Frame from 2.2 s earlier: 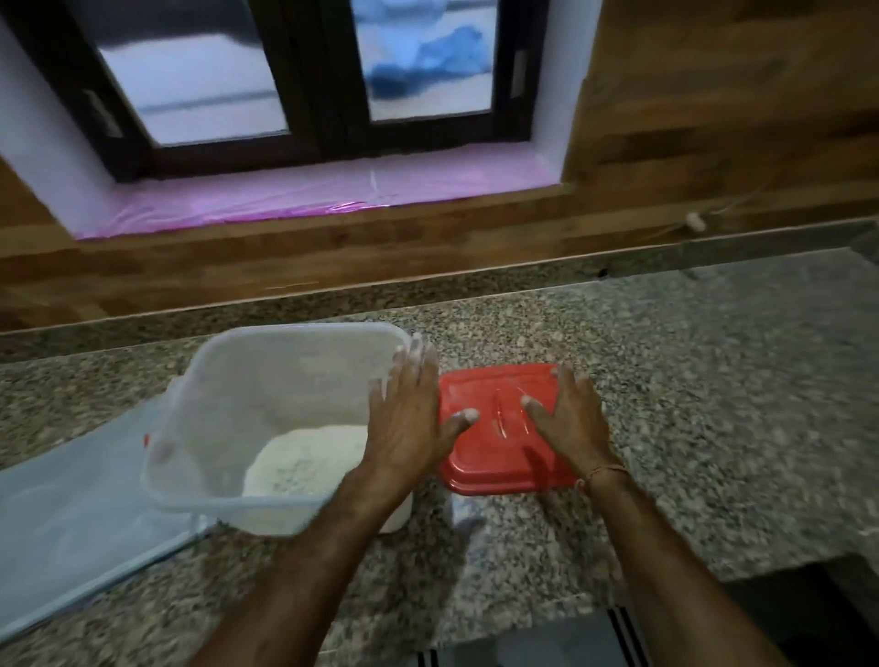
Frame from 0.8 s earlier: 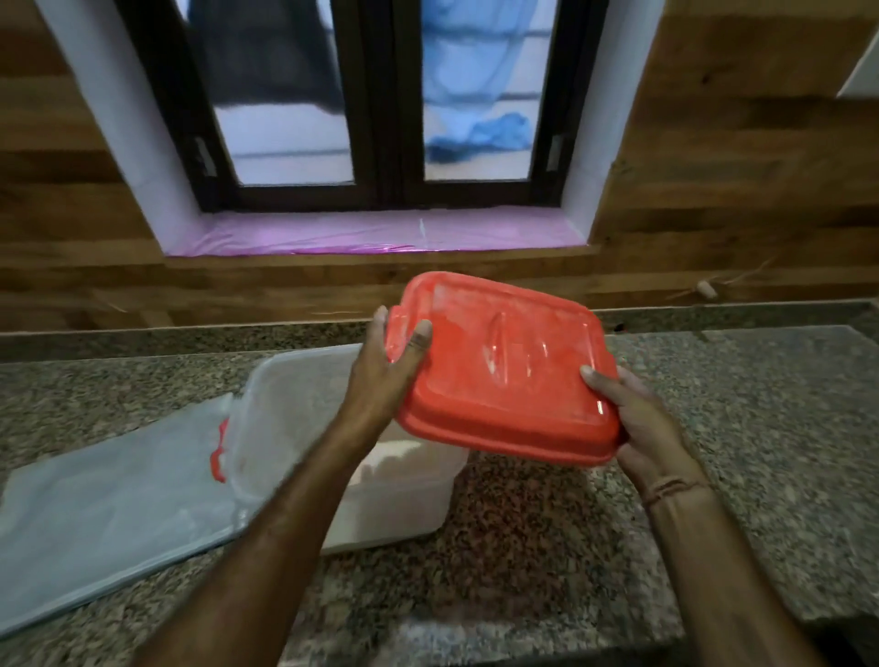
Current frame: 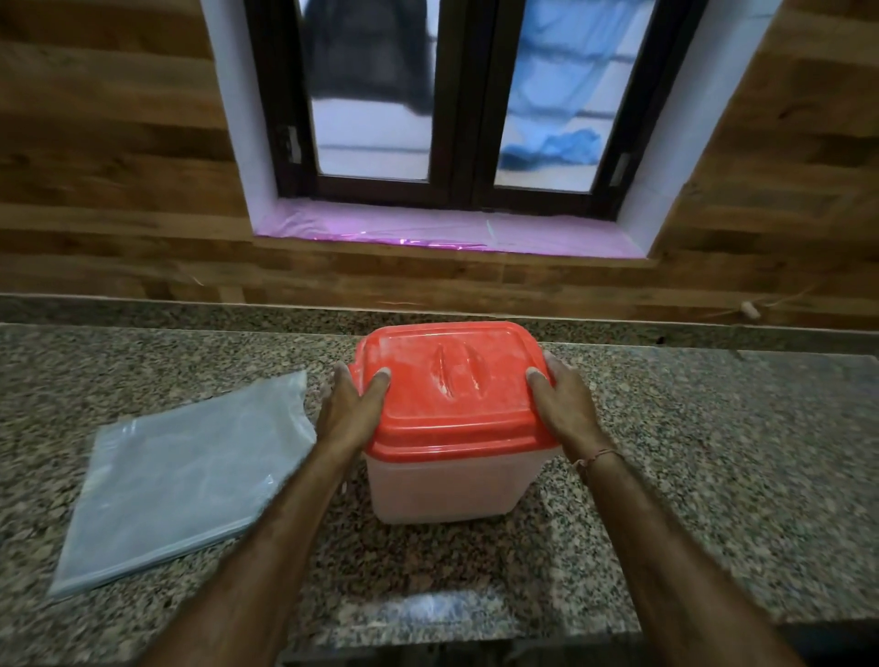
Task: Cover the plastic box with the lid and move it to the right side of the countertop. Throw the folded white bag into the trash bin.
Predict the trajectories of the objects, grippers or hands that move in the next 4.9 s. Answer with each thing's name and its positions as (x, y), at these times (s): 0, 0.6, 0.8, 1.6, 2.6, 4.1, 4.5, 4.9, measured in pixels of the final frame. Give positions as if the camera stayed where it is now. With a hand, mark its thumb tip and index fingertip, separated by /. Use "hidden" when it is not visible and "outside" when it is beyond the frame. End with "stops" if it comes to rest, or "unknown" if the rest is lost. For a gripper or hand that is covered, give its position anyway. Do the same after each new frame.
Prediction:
red plastic lid: (455, 386) (457, 389) (458, 389) (456, 387) (449, 288) stops
translucent plastic box: (450, 477) (450, 477) (450, 477) (449, 474) (445, 355) (437, 350) stops
white plastic bag: (185, 479) (185, 479) (185, 479) (185, 479) (185, 479) (238, 511) (248, 499) (252, 500)
left hand: (384, 360)/(335, 358) (394, 364)/(357, 379) (391, 368)/(347, 378) (393, 366)/(346, 343) (405, 265)/(370, 259) (299, 389)/(300, 384) (282, 381)/(278, 388) (198, 426)/(190, 424)
right hand: (530, 360)/(540, 349) (529, 377)/(551, 368) (527, 379)/(547, 389) (527, 369)/(539, 361) (502, 274)/(520, 271) (292, 476)/(308, 481) (314, 460)/(323, 486) (320, 468)/(346, 466)

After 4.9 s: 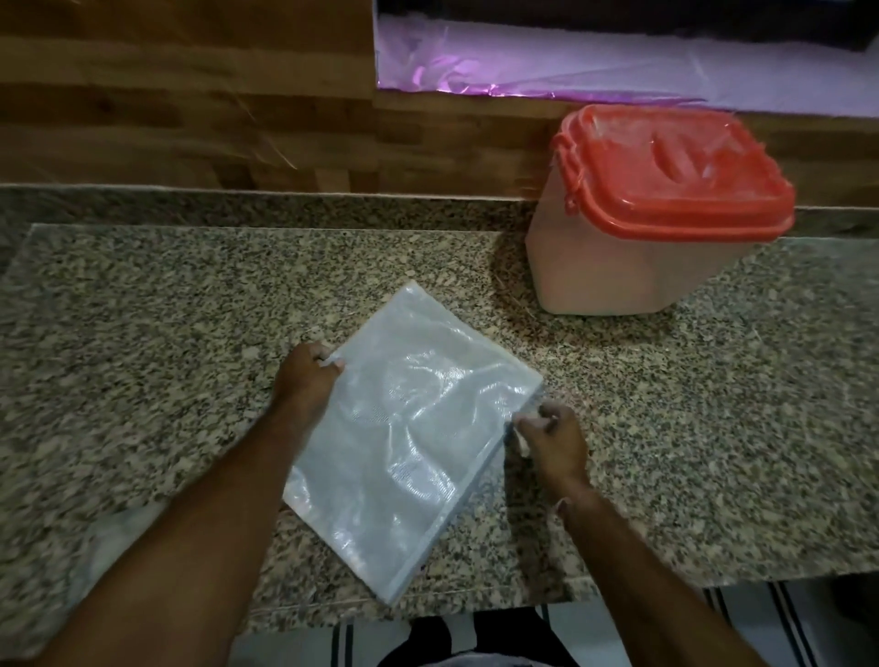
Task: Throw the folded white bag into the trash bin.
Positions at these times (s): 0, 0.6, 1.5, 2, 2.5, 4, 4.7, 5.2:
white plastic bag: (408, 433) (410, 434) (401, 307) (413, 436) (469, 444) (468, 481) outside outside
left hand: (343, 361)/(332, 359) (329, 412)/(326, 414) (290, 332)/(297, 358) (366, 442)/(330, 394) (430, 455)/(385, 428) (471, 523)/(451, 535) outside outside
right hand: (511, 416)/(531, 409) (473, 406)/(481, 398) (519, 284)/(500, 317) (504, 443)/(525, 465) (484, 453)/(491, 442) (502, 451)/(497, 449) outside outside

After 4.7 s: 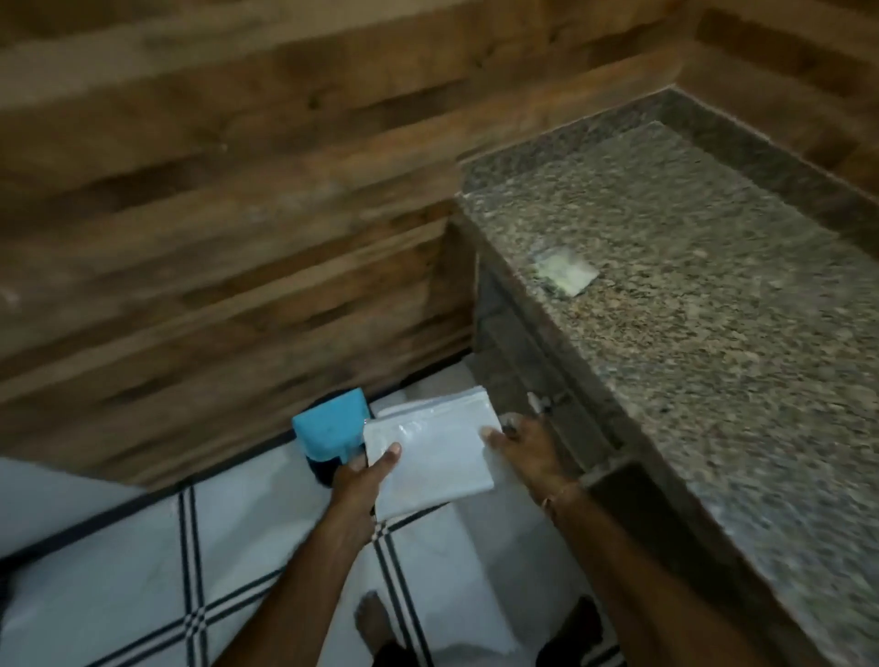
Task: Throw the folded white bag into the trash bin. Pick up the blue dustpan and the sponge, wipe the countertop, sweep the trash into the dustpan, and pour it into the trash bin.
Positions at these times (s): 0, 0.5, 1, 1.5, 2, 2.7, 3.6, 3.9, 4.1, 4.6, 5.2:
white plastic bag: (434, 451) (267, 484) (291, 483) (322, 444) (338, 418) hidden hidden hidden hidden hidden hidden
blue dustpan: (331, 425) (331, 425) (332, 425) (399, 427) (409, 427) (531, 422) (569, 464) (633, 528) (655, 557) (706, 620) (734, 655)
pale sponge cloth: (564, 271) (564, 271) (564, 271) (564, 271) (564, 271) (564, 271) (675, 361) (712, 373) (715, 408) (748, 445) (828, 510)
left hand: (400, 444)/(393, 438) (247, 496)/(246, 508) (286, 500)/(289, 505) (321, 457)/(329, 467) (343, 421)/(333, 427) (519, 353)/(495, 336) (655, 377)/(661, 354) (693, 379)/(705, 363) (700, 411)/(710, 399) (733, 449)/(748, 431) (795, 509)/(820, 490)
right hand: (481, 428)/(489, 436) (337, 462)/(345, 457) (331, 471)/(353, 462) (398, 470)/(407, 473) (410, 471)/(416, 476) (529, 473)/(530, 478) (531, 528)/(530, 535) (582, 573)/(570, 581) (602, 592)/(588, 601) (656, 666)/outside outside

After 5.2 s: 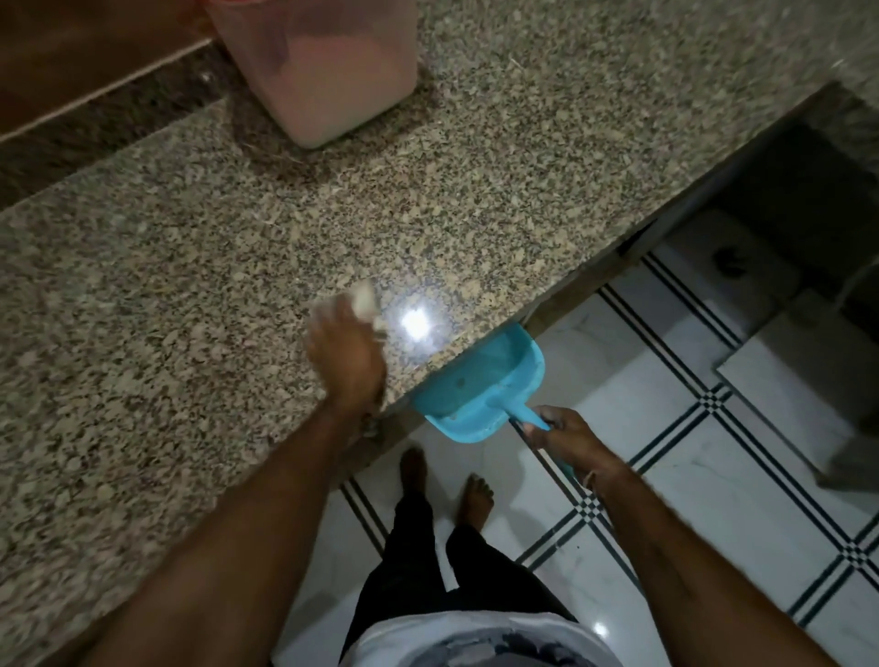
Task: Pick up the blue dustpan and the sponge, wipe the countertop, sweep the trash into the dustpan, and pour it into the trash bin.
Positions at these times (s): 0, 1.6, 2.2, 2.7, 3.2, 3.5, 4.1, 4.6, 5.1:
blue dustpan: (483, 385) (494, 375) (541, 347) (577, 319) (602, 303) (587, 314) (488, 391) (487, 396) (476, 395)
pale sponge cloth: (360, 303) (371, 168) (527, 212) (569, 163) (521, 137) (615, 209) (382, 270) (413, 253) (370, 318)
left hand: (363, 329)/(342, 305) (359, 178)/(344, 174) (517, 237)/(522, 219) (563, 189)/(553, 174) (511, 169)/(502, 150) (591, 212)/(602, 209) (366, 274)/(368, 255) (407, 251)/(417, 235) (356, 324)/(364, 307)
right hand: (525, 429)/(520, 426) (516, 405)/(511, 402) (568, 398)/(563, 393) (610, 357)/(604, 356) (648, 344)/(642, 341) (635, 366)/(623, 358) (532, 457)/(526, 446) (537, 470)/(527, 459) (533, 449)/(524, 443)

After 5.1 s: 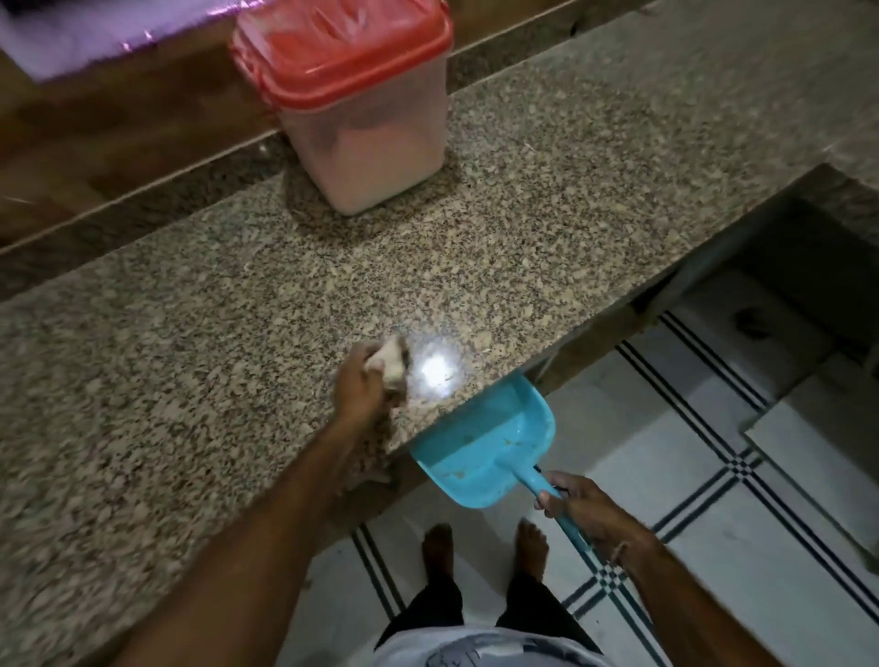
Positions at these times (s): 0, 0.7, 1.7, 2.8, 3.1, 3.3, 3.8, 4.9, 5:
blue dustpan: (485, 440) (483, 450) (491, 441) (479, 442) (478, 442) (487, 442) (455, 495) outside outside
pale sponge cloth: (389, 362) (469, 350) (506, 393) (496, 366) (479, 377) (478, 395) (415, 515) outside outside
left hand: (376, 366)/(385, 352) (456, 353)/(451, 340) (507, 400)/(506, 394) (499, 386)/(486, 356) (483, 391)/(469, 368) (482, 406)/(474, 395) (436, 519)/(412, 518) outside outside
right hand: (538, 497)/(531, 490) (572, 485)/(557, 481) (559, 473)/(551, 466) (558, 474)/(551, 467) (557, 475)/(550, 470) (560, 481)/(549, 474) (524, 546)/(517, 548) outside outside

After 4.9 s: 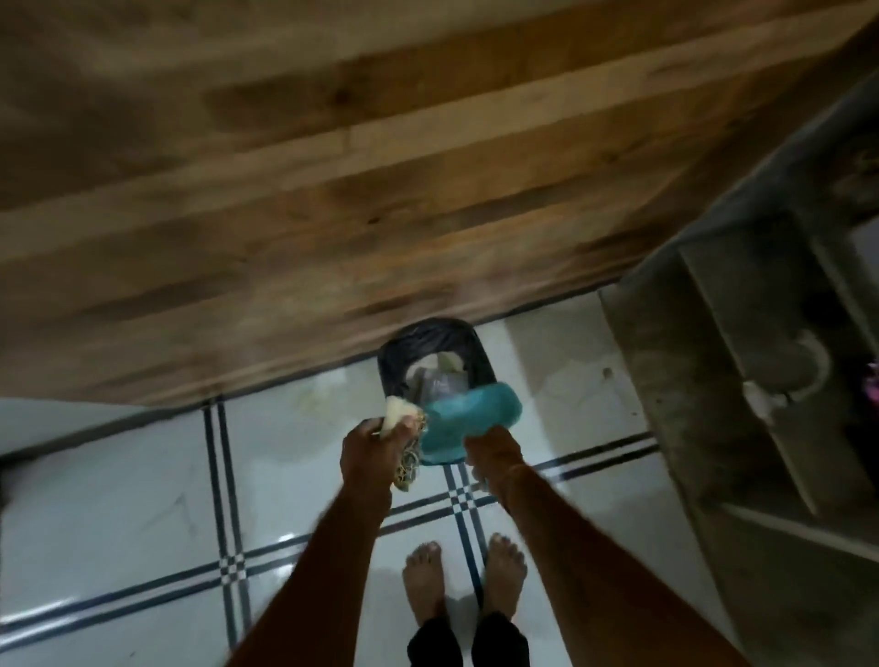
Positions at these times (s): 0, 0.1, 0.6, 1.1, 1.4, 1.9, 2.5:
blue dustpan: (464, 419) (454, 401) (440, 379) (441, 375) (441, 375) (441, 375) hidden
pale sponge cloth: (402, 428) (398, 428) (398, 422) (431, 420) (490, 458) hidden outside
left hand: (413, 419)/(404, 428) (407, 416)/(397, 424) (402, 419)/(394, 422) (433, 438)/(423, 415) (467, 428)/(454, 424) unknown
right hand: (462, 436)/(463, 440) (458, 432)/(457, 442) (454, 441)/(452, 435) (431, 411)/(421, 420) (501, 446)/(475, 431) unknown

